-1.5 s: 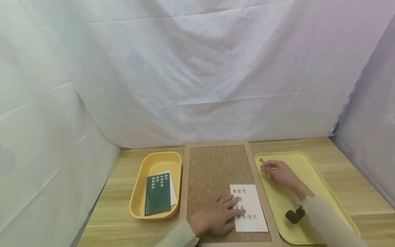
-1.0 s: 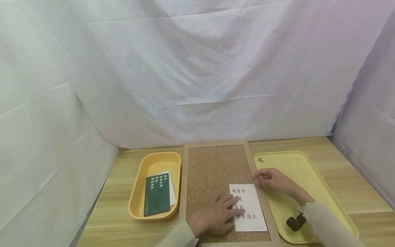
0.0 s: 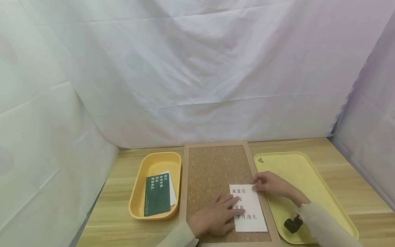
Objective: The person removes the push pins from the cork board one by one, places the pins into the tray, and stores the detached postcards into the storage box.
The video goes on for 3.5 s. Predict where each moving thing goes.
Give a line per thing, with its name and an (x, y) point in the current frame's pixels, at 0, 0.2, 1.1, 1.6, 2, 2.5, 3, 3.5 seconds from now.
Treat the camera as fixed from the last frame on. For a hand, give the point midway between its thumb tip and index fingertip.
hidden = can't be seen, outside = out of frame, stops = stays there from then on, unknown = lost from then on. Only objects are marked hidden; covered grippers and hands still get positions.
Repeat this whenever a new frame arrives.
right hand: (254, 188) (253, 188) (251, 186) (248, 194) stops

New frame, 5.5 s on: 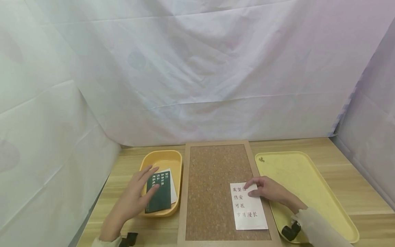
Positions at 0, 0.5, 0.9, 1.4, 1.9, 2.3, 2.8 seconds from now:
left hand: (158, 178) (147, 178) (143, 178) (141, 178) (144, 183) (145, 183) unknown

